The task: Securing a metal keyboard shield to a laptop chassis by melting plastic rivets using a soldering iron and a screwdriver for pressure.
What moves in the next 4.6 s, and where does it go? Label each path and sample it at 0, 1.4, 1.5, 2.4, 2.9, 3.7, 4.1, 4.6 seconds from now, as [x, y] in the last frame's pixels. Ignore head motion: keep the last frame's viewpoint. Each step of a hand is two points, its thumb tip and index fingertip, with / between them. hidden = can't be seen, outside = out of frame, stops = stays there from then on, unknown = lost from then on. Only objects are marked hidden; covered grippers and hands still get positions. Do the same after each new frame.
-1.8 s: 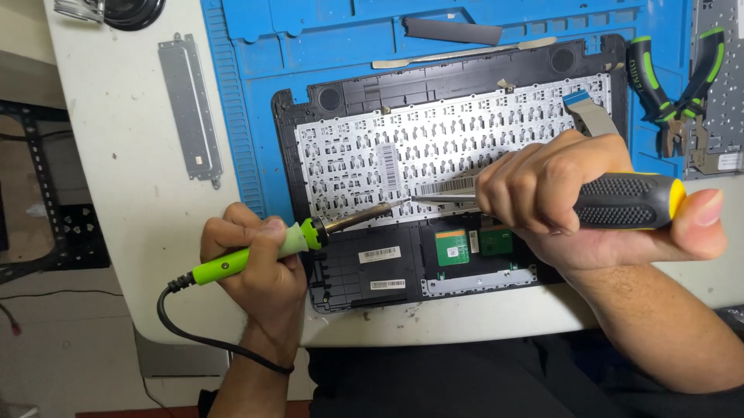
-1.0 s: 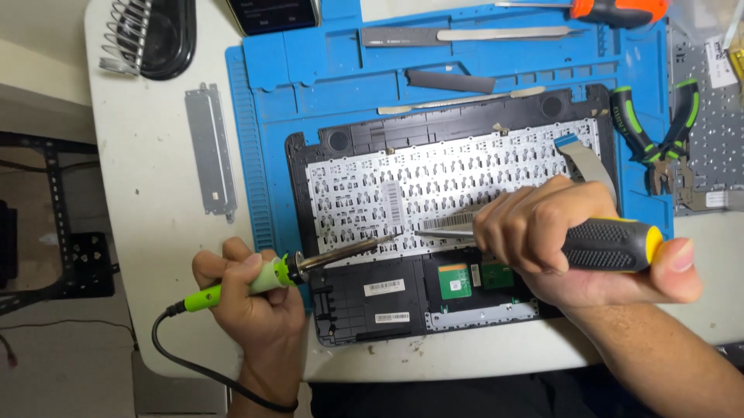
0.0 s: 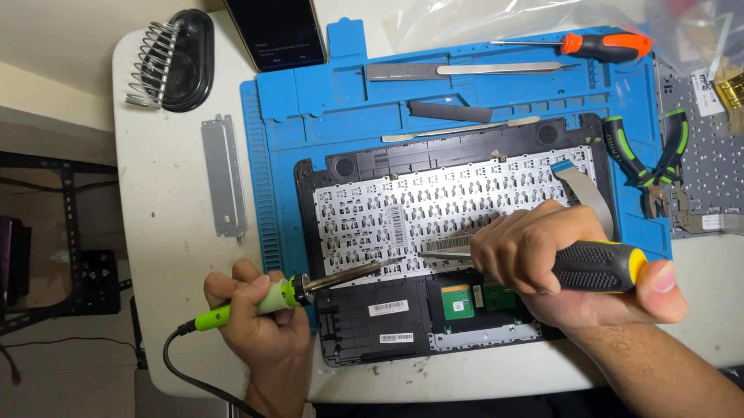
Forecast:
green soldering iron: [291, 291] [289, 290] [289, 289] [289, 288] [287, 289] [290, 293] [301, 298] [332, 290]
black and yellow screwdriver: [566, 265] [568, 263] [569, 259] [576, 270] [685, 312] [614, 298] [603, 314] [608, 321]
left hand: [264, 282]/[246, 310] [264, 282]/[243, 311] [266, 281]/[243, 310] [262, 280]/[239, 310] [259, 283]/[239, 310] [263, 286]/[240, 313] [276, 287]/[249, 311] [302, 281]/[278, 305]
right hand: [658, 276]/[557, 290] [671, 274]/[557, 287] [662, 268]/[559, 282] [680, 279]/[556, 288] outside/[645, 329] [703, 324]/[596, 311] [702, 348]/[590, 326] [720, 368]/[592, 331]

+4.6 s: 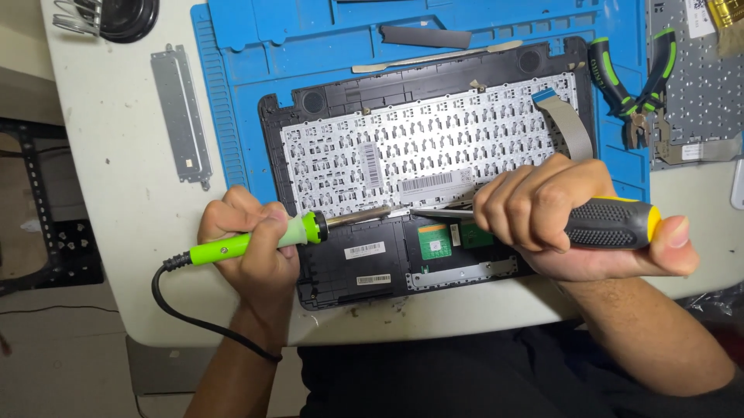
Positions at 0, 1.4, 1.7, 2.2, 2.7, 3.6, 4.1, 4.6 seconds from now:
black and yellow screwdriver: [579, 222] [576, 210] [575, 210] [576, 207] [575, 206] stops
right hand: [689, 238]/[564, 244] [680, 221]/[568, 235] [675, 219]/[565, 234] [675, 218]/[568, 230] [672, 217]/[568, 233] [649, 221]/[566, 227] [661, 221]/[567, 225] [650, 223]/[564, 224]

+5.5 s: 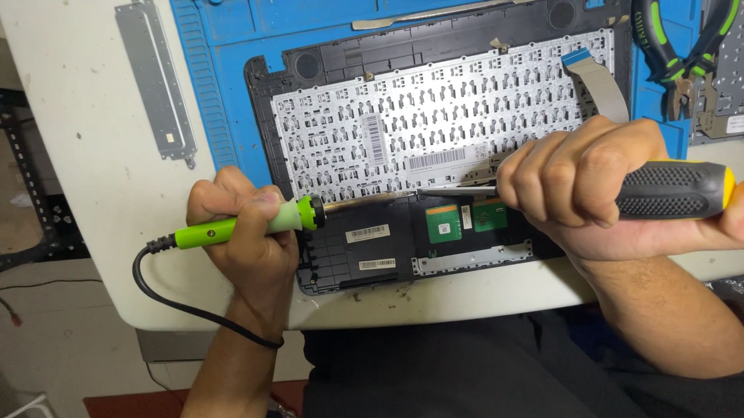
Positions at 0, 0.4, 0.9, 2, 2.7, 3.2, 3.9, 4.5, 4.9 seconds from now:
green soldering iron: [302, 214] [301, 214] [301, 214] [301, 215] [292, 217] [273, 220] [247, 220] stops
black and yellow screwdriver: [630, 190] [629, 190] [629, 190] [630, 187] [641, 184] [651, 187] [660, 184] [651, 186] [653, 186]
left hand: [268, 198]/[240, 226] [267, 199]/[241, 225] [266, 197]/[239, 227] [268, 200]/[242, 227] [262, 202]/[237, 228] [247, 204]/[221, 231] [215, 200]/[209, 224] stops
right hand: outside/[609, 217] [742, 225]/[608, 216] outside/[606, 216] outside/[610, 208] outside/[613, 211] outside/[611, 217] outside/[617, 214] outside/[613, 217] outside/[613, 216]

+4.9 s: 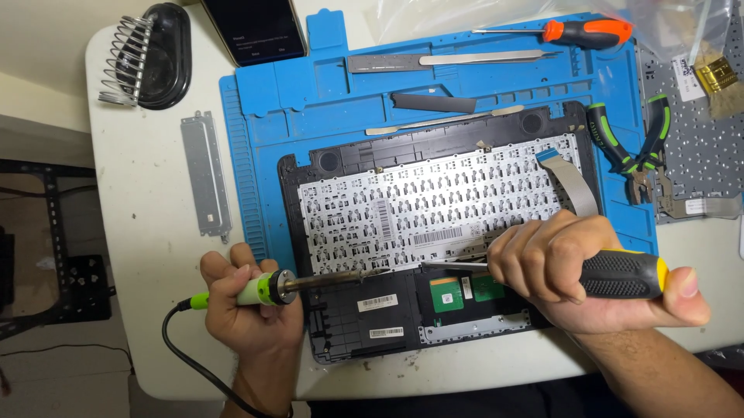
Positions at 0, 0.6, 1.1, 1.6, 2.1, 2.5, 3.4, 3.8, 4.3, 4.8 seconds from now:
green soldering iron: [273, 288] [272, 288] [271, 282] [260, 278] [259, 277] [258, 276] [292, 244] [314, 242] [324, 248] [322, 248]
black and yellow screwdriver: [593, 274] [590, 273] [604, 275] outside [473, 133] [436, 116] [599, 248] [570, 255] [568, 253] [562, 251]
flat black plastic strip: [434, 102] [434, 102] [434, 102] [434, 102] [434, 102] [406, 103] [507, 242] [493, 249] stops
left hand: [248, 273]/[235, 293] [248, 272]/[235, 293] [245, 271]/[229, 291] [230, 273]/[217, 292] [220, 266]/[214, 289] [221, 265]/[213, 286] [260, 224]/[227, 252] [288, 223]/[255, 244] [299, 225]/[266, 246] [299, 225]/[265, 246]
right hand: [691, 289]/[576, 293] [688, 287]/[577, 296] [706, 291]/[583, 295] outside [482, 154]/[462, 108] [455, 130]/[436, 96] [516, 233]/[541, 230] [507, 235]/[517, 238] stops

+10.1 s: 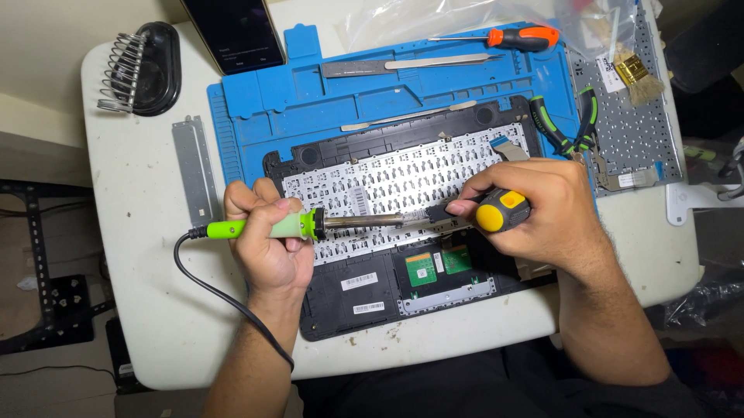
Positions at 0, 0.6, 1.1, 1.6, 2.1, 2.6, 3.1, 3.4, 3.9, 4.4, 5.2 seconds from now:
green soldering iron: [308, 224] [309, 226] [308, 226] [298, 221] [299, 215] [305, 222] [299, 223] [302, 223] [311, 225] [314, 229] [296, 194]
black and yellow screwdriver: [505, 209] [501, 209] [499, 205] [494, 205] [501, 210] [504, 206] [507, 202] [508, 200] [503, 204] [499, 204] [450, 198]
flat black plastic strip: [441, 211] [438, 211] [439, 206] [436, 205] [438, 209] [441, 206] [444, 202] [444, 201] [440, 206] [437, 204] [414, 200]
left hand: [284, 203]/[253, 223] [285, 203]/[256, 223] [282, 206]/[255, 228] [271, 200]/[249, 223] [272, 196]/[247, 218] [279, 202]/[251, 224] [273, 204]/[245, 227] [278, 203]/[247, 224] [287, 203]/[258, 223] [294, 203]/[265, 223] [269, 183]/[265, 193]
right hand: [455, 202]/[467, 200] [453, 203]/[463, 201] [455, 200]/[466, 198] [453, 198]/[463, 198] [452, 199]/[463, 201] [454, 197]/[465, 199] [458, 192]/[469, 194] [459, 192]/[470, 194] [453, 196]/[464, 198] [451, 195]/[462, 196] [448, 211]/[437, 185]

